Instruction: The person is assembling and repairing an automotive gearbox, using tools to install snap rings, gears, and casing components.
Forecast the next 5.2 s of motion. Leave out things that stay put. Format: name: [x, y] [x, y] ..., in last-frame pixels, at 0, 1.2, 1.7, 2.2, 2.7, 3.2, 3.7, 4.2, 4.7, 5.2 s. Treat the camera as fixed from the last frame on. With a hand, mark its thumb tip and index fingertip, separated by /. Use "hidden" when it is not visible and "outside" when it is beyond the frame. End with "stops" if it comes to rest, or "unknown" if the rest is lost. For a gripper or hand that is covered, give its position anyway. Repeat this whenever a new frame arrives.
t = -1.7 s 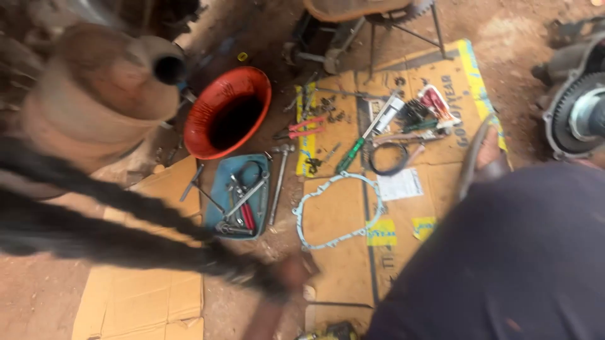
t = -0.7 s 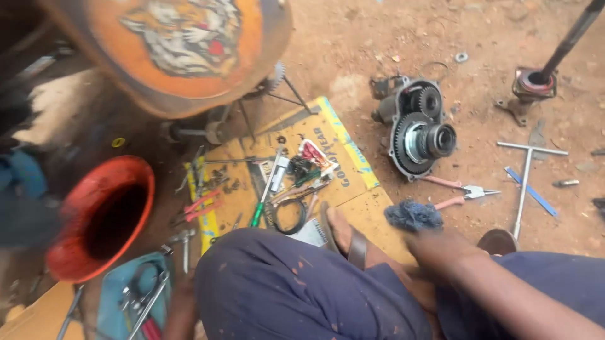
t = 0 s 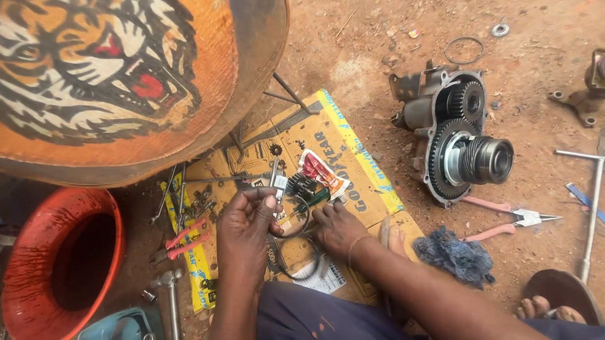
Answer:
pink-handled snap ring pliers with dark jaws: hidden [411, 247] outside outside outside outside outside outside outside outside
metal snap ring: [291, 216] hidden hidden [531, 269] [543, 278] [546, 278] [537, 270] [525, 237] [529, 240] [566, 234]
left hand: [274, 200]/[275, 194] [268, 207]/[269, 197] [573, 265]/[579, 265] [532, 224]/[542, 227] [553, 236]/[555, 237] [552, 236]/[556, 236] [547, 229]/[550, 230] [529, 203]/[536, 199] [531, 204]/[538, 202] [534, 196]/[536, 196]
right hand: [322, 241]/[319, 236] [405, 172]/[395, 196] outside outside outside outside outside outside outside outside

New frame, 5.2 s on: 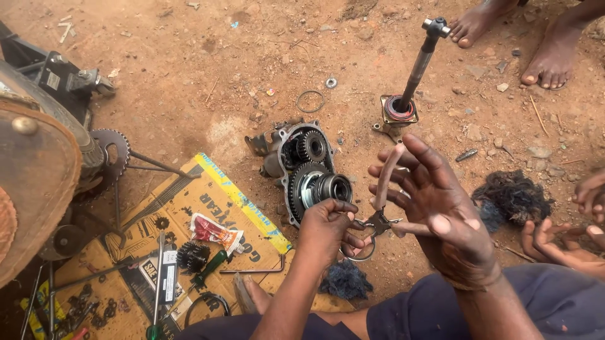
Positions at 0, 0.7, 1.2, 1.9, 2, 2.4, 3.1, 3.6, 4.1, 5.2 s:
pink-handled snap ring pliers with dark jaws: [380, 222] [374, 182] [370, 179] [370, 180] [370, 180] [371, 181] [372, 195] [368, 192] [362, 194] [377, 204]
metal snap ring: [357, 243] [337, 189] [336, 187] [335, 188] [335, 188] [335, 188] [336, 195] stops
left hand: [352, 212]/[356, 210] [320, 187]/[314, 183] [335, 190]/[331, 169] [332, 185]/[323, 171] [331, 183]/[323, 171] [332, 184]/[324, 170] [332, 195]/[322, 179] [330, 191]/[322, 179] [329, 196]/[320, 182] [334, 222]/[333, 167]
right hand: [434, 214]/[409, 135] [427, 160]/[426, 121] [411, 174]/[430, 129] [412, 178]/[436, 142] [413, 178]/[436, 142] [413, 176]/[435, 144] [409, 188]/[432, 157] [405, 184]/[431, 154] [397, 188]/[422, 157] [434, 179]/[445, 155]

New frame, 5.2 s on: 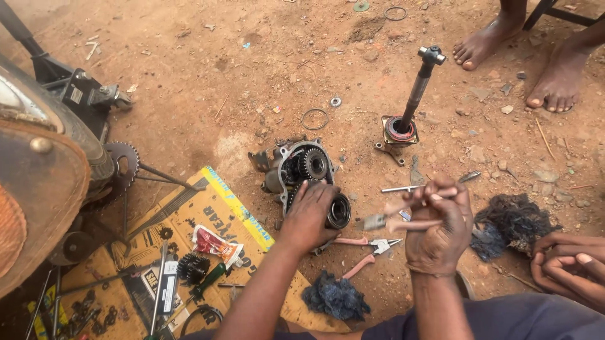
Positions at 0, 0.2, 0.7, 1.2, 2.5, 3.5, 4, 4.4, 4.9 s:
pink-handled snap ring pliers with dark jaws: [378, 222] [382, 213] [377, 197] [377, 203] [383, 196] [355, 192] [352, 192] stops
left hand: [336, 237]/[338, 183] [344, 233]/[334, 191] [343, 225]/[323, 193] [343, 227]/[325, 192] [350, 237]/[319, 207] [347, 227]/[325, 189] stops
right hand: [434, 200]/[445, 177] [450, 186]/[454, 181] [436, 177]/[437, 177] [437, 178]/[439, 178] [456, 170]/[462, 152] [420, 175]/[427, 141] [417, 175]/[427, 151] [408, 185]/[418, 155] [405, 185]/[413, 163]

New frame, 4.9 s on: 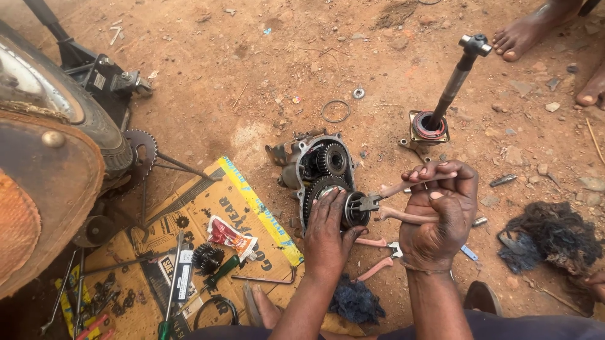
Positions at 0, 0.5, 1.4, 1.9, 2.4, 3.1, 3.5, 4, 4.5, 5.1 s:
pink-handled snap ring pliers with dark jaws: [370, 203] [372, 203] [537, 229] [540, 240] [490, 240] [463, 257] [461, 257] [457, 257] [452, 256] [436, 278]
metal snap ring: [354, 210] [356, 209] [400, 220] hidden hidden [399, 257] [400, 258] [403, 258] [402, 257] [375, 273]
open gearbox casing with gears: [325, 182] [325, 184] [333, 201] stops
left hand: [365, 233]/[341, 192] [365, 230]/[340, 192] [408, 238]/[401, 223] [370, 223]/[370, 212] unknown
right hand: [434, 196]/[445, 171] [432, 203]/[457, 149] outside [590, 199]/[583, 183] [596, 190]/[579, 160] [575, 229]/[587, 159] [574, 224]/[588, 158] [560, 218]/[572, 159] [549, 224]/[563, 165] [518, 272]/[478, 186]

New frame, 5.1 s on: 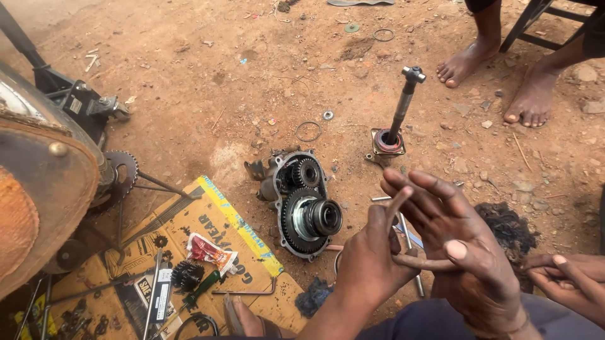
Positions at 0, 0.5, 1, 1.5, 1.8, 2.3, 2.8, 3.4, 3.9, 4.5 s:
pink-handled snap ring pliers with dark jaws: [388, 253] [367, 211] [359, 216] [357, 216] [356, 216] [355, 216] [356, 213] [373, 208] [361, 218] hidden
metal snap ring: [342, 264] [335, 213] [324, 215] [324, 216] [324, 217] [326, 216] [327, 215] [328, 215] [328, 215] hidden
open gearbox casing with gears: [303, 203] [303, 203] [300, 194] [299, 195] [298, 195] [300, 194] [299, 192] [298, 190] [299, 193] [306, 199]
left hand: [429, 257]/[394, 179] [352, 228]/[335, 181] [321, 213]/[309, 200] [322, 215]/[310, 203] [320, 216]/[308, 205] [331, 240]/[313, 194] [331, 240]/[314, 195] [328, 240]/[309, 195] [330, 240]/[311, 196] [316, 232]/[278, 207]
right hand: [446, 238]/[418, 175] [448, 197]/[426, 177] [437, 199]/[422, 194] [435, 199]/[419, 198] [428, 204]/[414, 192] [424, 205]/[412, 194] [419, 205]/[421, 183] [437, 187]/[420, 201] [431, 189]/[417, 204] [415, 158]/[413, 163]

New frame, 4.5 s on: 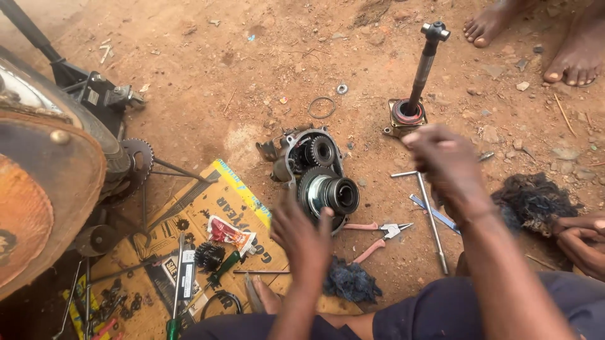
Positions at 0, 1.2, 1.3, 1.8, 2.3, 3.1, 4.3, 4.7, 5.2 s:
blue rag: [352, 281] [338, 259] [345, 261] [376, 273] [365, 263] [335, 271] [386, 216] [378, 244] [344, 246]
small steel gear: [208, 256] [208, 256] [208, 256] [214, 253] [218, 231] [313, 232] [326, 241] [324, 249] [333, 257]
left hand: [328, 214]/[288, 190] [289, 265]/[313, 236] [265, 261]/[270, 230] [225, 266]/[205, 243] [238, 241]/[222, 219] [320, 232]/[312, 221] [293, 229]/[329, 227] [295, 226]/[337, 224] [314, 229]/[345, 225]
right hand: [428, 131]/[427, 137] [343, 267]/[331, 239] [352, 262]/[332, 237] [366, 269]/[360, 245] [354, 253]/[349, 237] [340, 271]/[339, 231] [381, 249]/[364, 228] [366, 254]/[348, 234] [345, 282]/[336, 230]

